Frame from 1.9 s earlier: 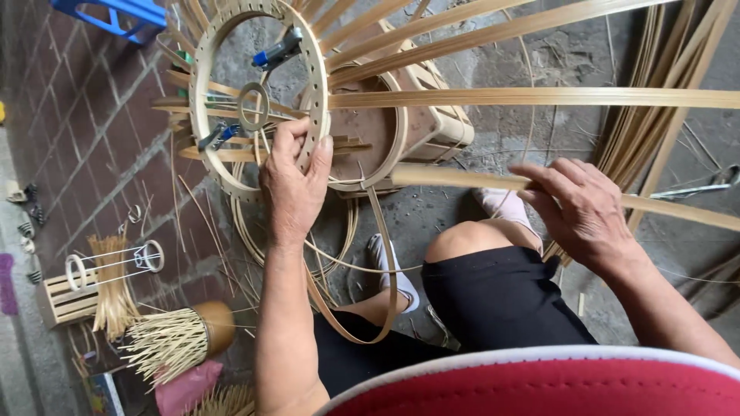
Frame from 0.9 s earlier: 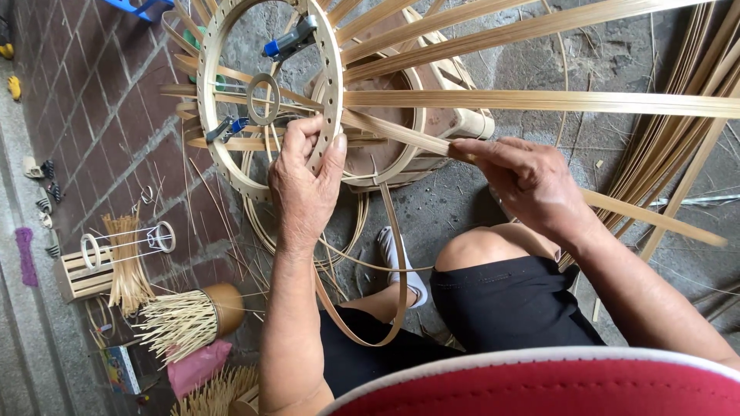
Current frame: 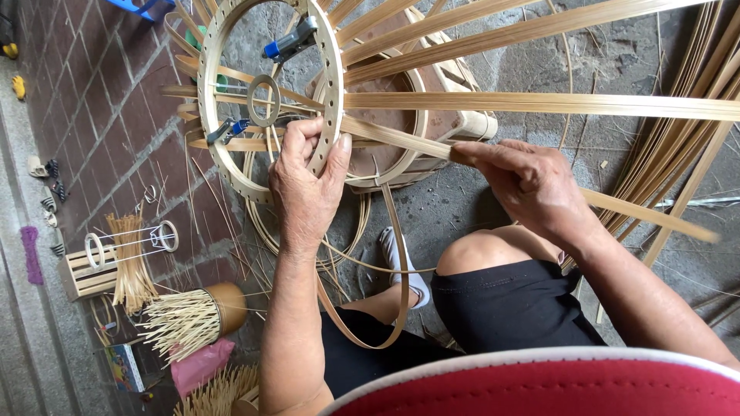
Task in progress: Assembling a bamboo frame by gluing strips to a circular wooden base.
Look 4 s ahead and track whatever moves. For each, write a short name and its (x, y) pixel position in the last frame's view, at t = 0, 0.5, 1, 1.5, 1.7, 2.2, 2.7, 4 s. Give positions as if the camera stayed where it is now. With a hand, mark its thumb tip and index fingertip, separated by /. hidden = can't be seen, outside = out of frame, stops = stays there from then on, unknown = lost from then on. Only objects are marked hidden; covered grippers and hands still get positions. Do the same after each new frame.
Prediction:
circular wooden ring frame with bamboo ribs and clamps: (271, 98) (272, 100) (268, 96) (265, 90) (264, 88) (260, 89) (260, 93) (303, 84)
flat bamboo strip: (534, 176) (544, 174) (549, 165) (545, 171) (545, 169) (539, 160) (530, 148) (572, 142)
left hand: (345, 139)/(325, 126) (341, 135)/(325, 126) (337, 135)/(321, 127) (333, 134)/(319, 125) (333, 135)/(317, 125) (329, 133)/(314, 124) (331, 134)/(312, 126) (344, 139)/(330, 131)
right hand: (475, 165)/(457, 150) (477, 170)/(468, 146) (447, 158)/(436, 136) (441, 160)/(431, 133) (444, 153)/(430, 125) (447, 153)/(429, 123) (443, 147)/(422, 119) (611, 210)/(617, 183)

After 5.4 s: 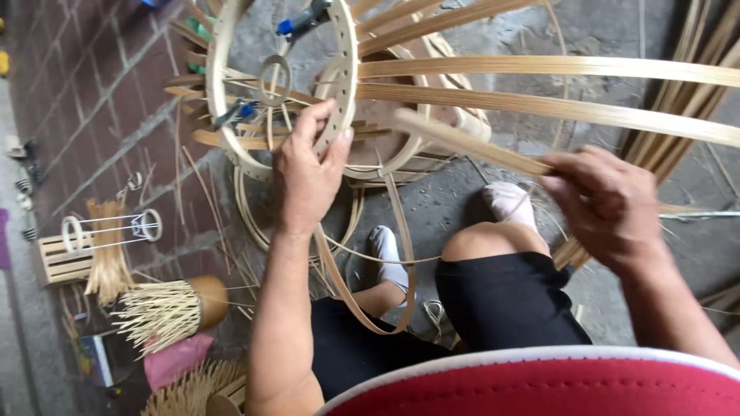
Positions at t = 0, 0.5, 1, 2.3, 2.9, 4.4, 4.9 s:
circular wooden ring frame with bamboo ribs and clamps: (281, 79) (281, 80) (280, 79) (279, 80) (274, 80) (298, 66) (306, 72)
flat bamboo strip: (555, 106) (547, 103) (547, 104) (535, 105) (528, 105) (549, 99) (614, 103)
flat bamboo strip: (538, 169) (525, 171) (514, 168) (519, 171) (526, 169) (550, 162) (600, 171)
left hand: (346, 131)/(332, 104) (345, 134)/(329, 106) (344, 134)/(329, 105) (344, 133)/(328, 107) (341, 133)/(324, 110) (339, 136)/(325, 107) (349, 153)/(338, 134)
right hand: (551, 179)/(548, 162) (472, 166)/(461, 142) (478, 166)/(467, 149) (460, 165)/(449, 137) (443, 159)/(432, 133) (510, 260)/(504, 245) (603, 242)/(597, 216)

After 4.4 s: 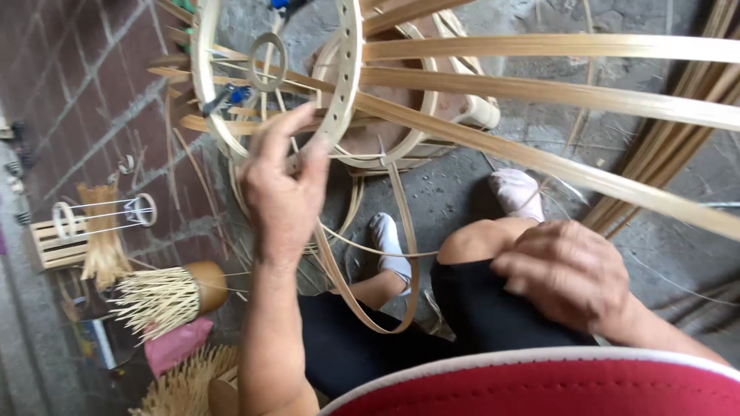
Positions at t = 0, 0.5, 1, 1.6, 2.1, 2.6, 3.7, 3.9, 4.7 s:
circular wooden ring frame with bamboo ribs and clamps: (275, 64) (286, 69) (294, 59) (289, 64) (292, 63) (271, 80) (266, 83) stops
flat bamboo strip: (555, 95) (626, 96) (654, 47) (651, 39) (643, 42) (543, 52) (523, 52) (521, 53) (539, 56)
flat bamboo strip: (555, 165) (609, 171) (622, 133) (625, 125) (622, 128) (547, 124) (531, 121) (529, 119) (543, 128)
flat bamboo strip: hidden hidden hidden (713, 162) (643, 216) (538, 182) (535, 184) (533, 178) (545, 192)
left hand: (325, 138)/(308, 107) (337, 155)/(324, 134) (343, 149)/(332, 128) (341, 145)/(325, 130) (353, 144)/(333, 114) (342, 135)/(328, 106) (340, 135)/(324, 112) stops
right hand: (511, 267)/(505, 252) (607, 232)/(602, 205) (599, 224)/(614, 215) (669, 230)/(651, 215) (562, 233)/(551, 217) (427, 165)/(406, 133) (417, 161)/(378, 122) (413, 157)/(375, 120) (409, 164)/(373, 124)

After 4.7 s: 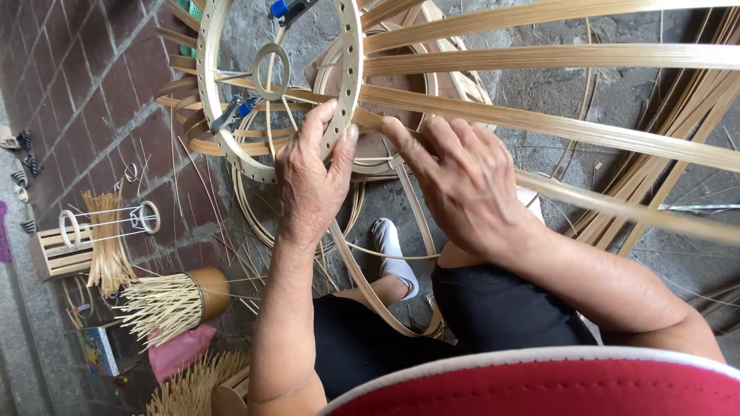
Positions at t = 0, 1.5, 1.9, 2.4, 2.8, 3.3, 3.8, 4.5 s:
circular wooden ring frame with bamboo ribs and clamps: (280, 73) (306, 55) (308, 54) (301, 58) (315, 52) (279, 64) (274, 59) (279, 63)
flat bamboo strip: (555, 55) (661, 12) (689, 4) (661, 27) (687, 23) (564, 22) (539, 16) (533, 18)
flat bamboo strip: (555, 127) (645, 94) (662, 94) (629, 103) (643, 103) (564, 90) (541, 85) (534, 87)
flat bamboo strip: (555, 190) (629, 178) (640, 179) (594, 168) (610, 169) (563, 167) (542, 159) (534, 155)
flat bamboo strip: hidden hidden hidden (643, 180) (664, 210) (553, 209) (499, 184) (530, 210)
left hand: (351, 129)/(334, 102) (342, 156)/(327, 141) (338, 154)/(327, 137) (332, 147)/(320, 133) (341, 145)/(329, 127) (340, 136)/(323, 107) (339, 131)/(328, 102) (344, 129)/(331, 107)
right hand: (419, 157)/(387, 114) (590, 239)/(580, 237) (629, 236)/(614, 227) (609, 241)/(606, 232) (626, 258)/(633, 250) (456, 186)/(436, 156) (432, 170)/(419, 137) (434, 180)/(412, 143)

